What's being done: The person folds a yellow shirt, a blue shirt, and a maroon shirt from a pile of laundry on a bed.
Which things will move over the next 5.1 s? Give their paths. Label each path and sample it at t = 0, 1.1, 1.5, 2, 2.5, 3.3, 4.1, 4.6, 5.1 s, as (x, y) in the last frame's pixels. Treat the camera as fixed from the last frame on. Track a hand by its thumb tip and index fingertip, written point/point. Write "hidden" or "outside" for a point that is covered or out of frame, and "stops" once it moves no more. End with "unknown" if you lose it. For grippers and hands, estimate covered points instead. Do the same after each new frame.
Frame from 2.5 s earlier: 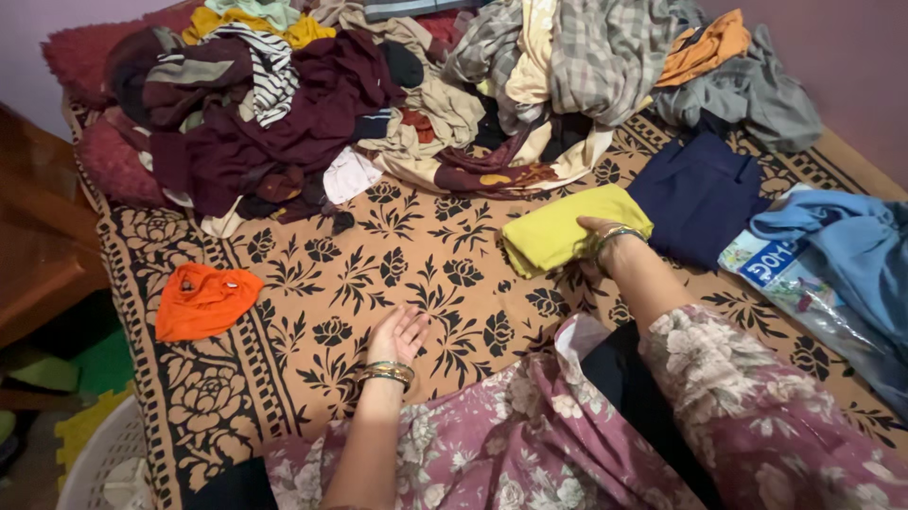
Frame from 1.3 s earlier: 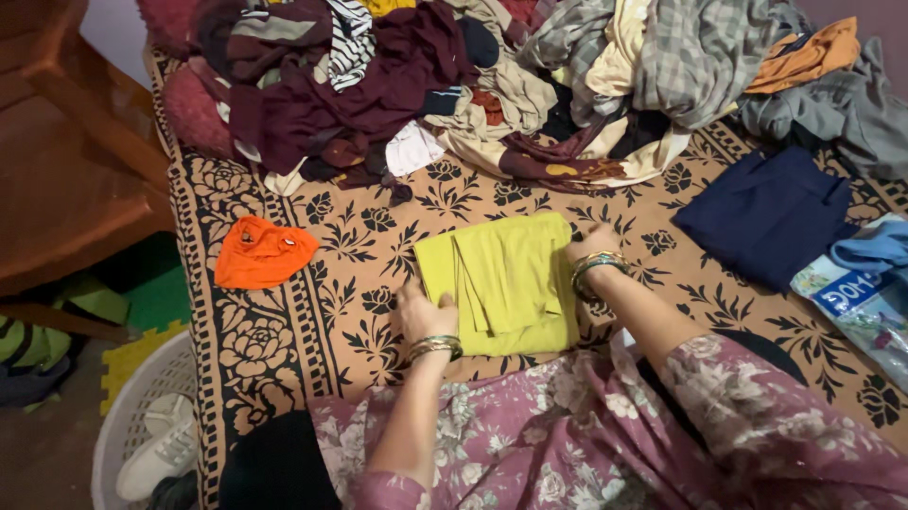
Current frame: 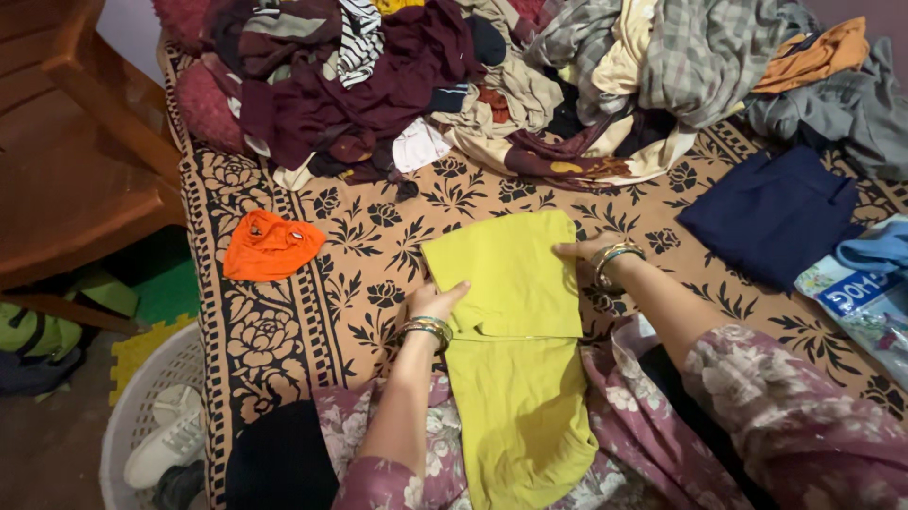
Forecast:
yellow garment: (511, 337) (446, 252) (449, 255) (447, 254) (431, 216) (433, 210) (456, 276) (468, 277) (442, 237)
left hand: (466, 285)/(462, 285) (376, 209)/(331, 201) (469, 326)/(451, 330) (489, 367)/(495, 357) (412, 242)/(415, 247) (452, 312)/(449, 295) (488, 403)/(486, 396) (430, 297)/(443, 259) (391, 172)/(397, 157)
right hand: (556, 251)/(582, 257) (485, 160)/(509, 131) (491, 313)/(493, 307) (525, 334)/(534, 328) (512, 220)/(514, 233) (511, 269)/(525, 251) (543, 381)/(538, 367) (554, 373)/(540, 365) (480, 229)/(462, 221)

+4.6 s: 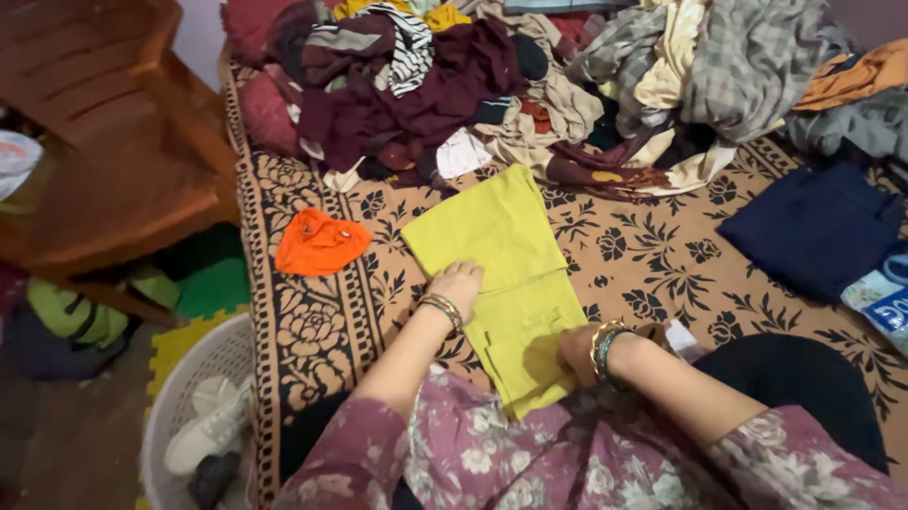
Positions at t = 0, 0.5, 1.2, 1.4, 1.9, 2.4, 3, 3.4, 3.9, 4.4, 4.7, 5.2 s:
yellow garment: (504, 283) (480, 249) (482, 251) (489, 252) (489, 250) (470, 218) (468, 223) (495, 270) (487, 266) (487, 260) (507, 284) (506, 291)
left hand: (466, 303)/(478, 267) (434, 182)/(439, 169) (441, 202)/(448, 191) (460, 255)/(469, 245) (438, 232)/(448, 220) (433, 172)/(433, 139) (496, 344)/(496, 339) (529, 367)/(516, 355) (447, 280)/(433, 256) (499, 345)/(496, 326) (521, 357)/(519, 344) (448, 291)/(453, 282)
right hand: (588, 379)/(573, 372) (517, 238)/(499, 230) (511, 235)/(504, 234) (575, 210)/(532, 233) (526, 213)/(526, 207) (492, 210)/(485, 163) (557, 302)/(544, 298) (588, 313)/(572, 304) (511, 229)/(502, 209) (549, 305)/(538, 295) (587, 309)/(579, 303) (494, 240)/(488, 232)

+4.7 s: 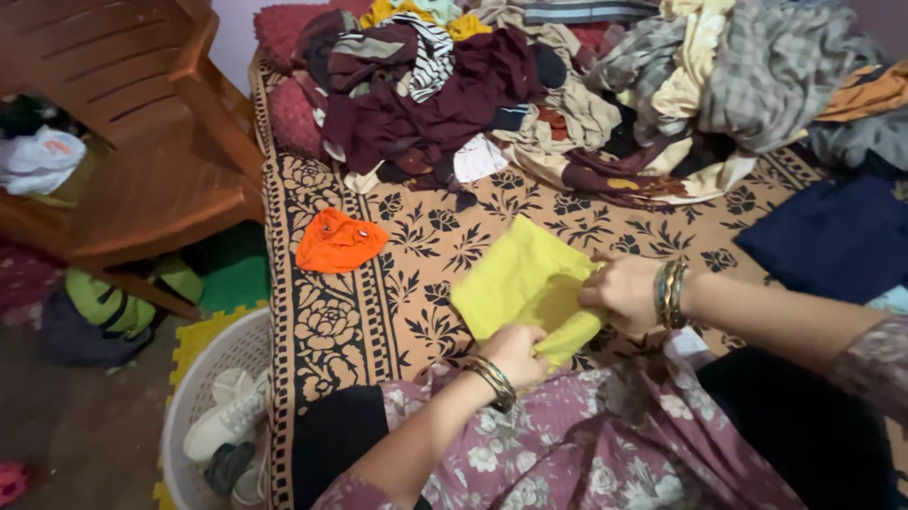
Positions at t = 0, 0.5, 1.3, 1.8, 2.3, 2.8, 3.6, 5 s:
yellow garment: (525, 286) (523, 294) (517, 286) (536, 287) (536, 265) (800, 211) outside outside
light blue shirt: hidden hidden hidden outside outside outside outside (549, 221)
left hand: (536, 359)/(535, 346) (465, 292)/(471, 284) (538, 342)/(513, 281) (511, 311)/(481, 271) (485, 281)/(469, 266) (482, 286)/(474, 267) (479, 286)/(473, 274) (472, 279)/(468, 271)
right hand: (605, 313)/(596, 307) (513, 243)/(507, 234) (534, 271)/(531, 238) (544, 285)/(543, 301) (547, 266)/(547, 257) (848, 214)/(834, 203) outside (540, 315)/(532, 286)

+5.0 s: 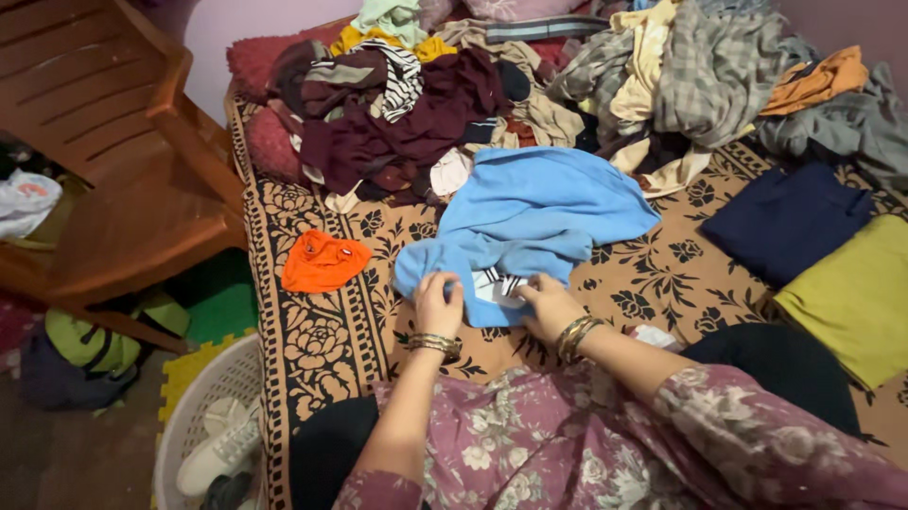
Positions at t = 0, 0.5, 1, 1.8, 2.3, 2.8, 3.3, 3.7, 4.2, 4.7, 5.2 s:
light blue shirt: (528, 227) (524, 234) (549, 264) (561, 273) (465, 350) (375, 38) (479, 222) (478, 215) (482, 213) (491, 238) (482, 235)
left hand: (456, 289)/(452, 282) (450, 310)/(456, 294) (516, 308)/(489, 304) (352, 252)/(359, 238) (276, 269)/(283, 249) (6, 12)/outside (428, 376)/(400, 352) (416, 332)/(364, 319) (379, 322)/(363, 332) (386, 347)/(359, 346) (384, 335)/(360, 336)
right hand: (526, 320)/(515, 292) (522, 297)/(523, 287) (576, 170)/(580, 168) (754, 270)/(733, 223) (634, 326)/(620, 315) outside (640, 286)/(632, 277) (662, 255)/(677, 253) (657, 213)/(650, 221) (697, 248)/(701, 252) (540, 296)/(550, 271)

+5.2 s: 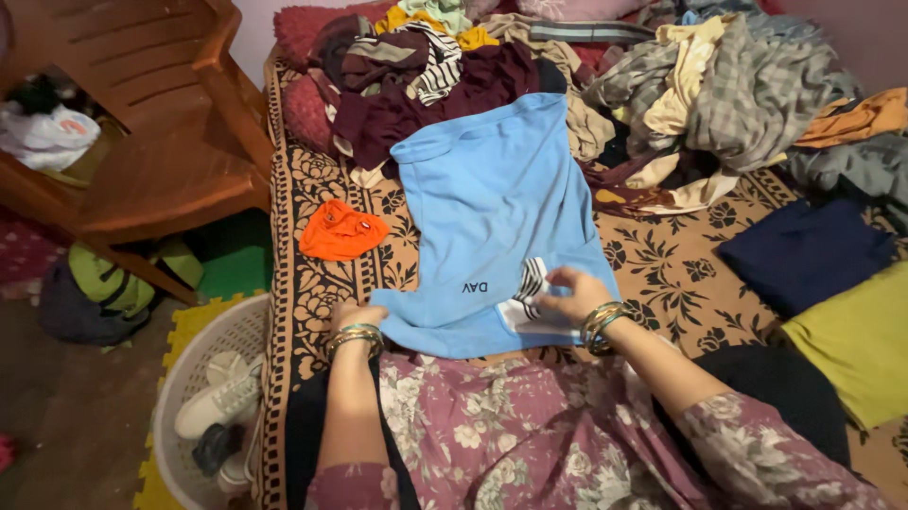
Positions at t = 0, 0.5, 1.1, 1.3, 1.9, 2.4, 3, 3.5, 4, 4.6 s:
left hand: (384, 314)/(360, 312) (505, 316)/(493, 272) (497, 345)/(497, 314) (497, 339)/(493, 325) (447, 273)/(441, 245) (461, 296)/(440, 301) (439, 277)/(416, 272) (425, 205)/(429, 185) (397, 155)/(404, 150) (372, 192)/(377, 189)
right hand: (542, 297)/(555, 275) (559, 311)/(562, 294) (585, 298)/(604, 308) (590, 302)/(612, 301) (622, 246)/(628, 259) (595, 267)/(609, 269) (601, 257)/(619, 252) (575, 173)/(563, 156) (602, 153)/(606, 142) (641, 172)/(644, 167)

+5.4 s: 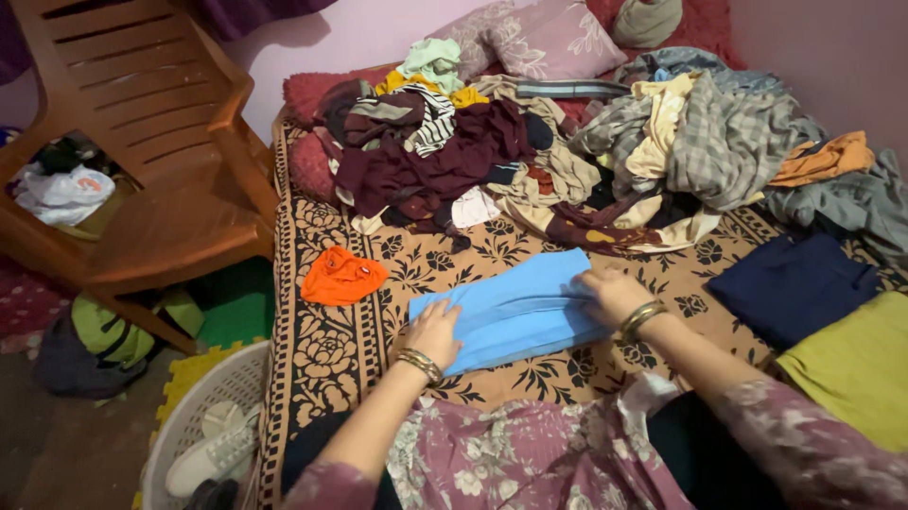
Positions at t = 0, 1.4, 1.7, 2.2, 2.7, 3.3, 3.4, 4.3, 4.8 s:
light blue shirt: (511, 312) (510, 329) (509, 323) (515, 315) (507, 316) (516, 320) (517, 322) (541, 281) (528, 331)
left hand: (460, 347)/(457, 315) (415, 307)/(409, 317) (397, 312)/(402, 326) (495, 324)/(477, 296) (479, 321)/(418, 326) (515, 290)/(487, 283) (517, 297)/(489, 291) (508, 280)/(511, 253) (495, 304)/(493, 295)
right hand: (592, 305)/(579, 282) (584, 264)/(595, 275) (603, 260)/(610, 267) (547, 273)/(565, 257) (529, 292)/(587, 277) (546, 331)/(561, 353) (540, 329)/(536, 348) (612, 206)/(607, 221) (560, 295)/(529, 319)

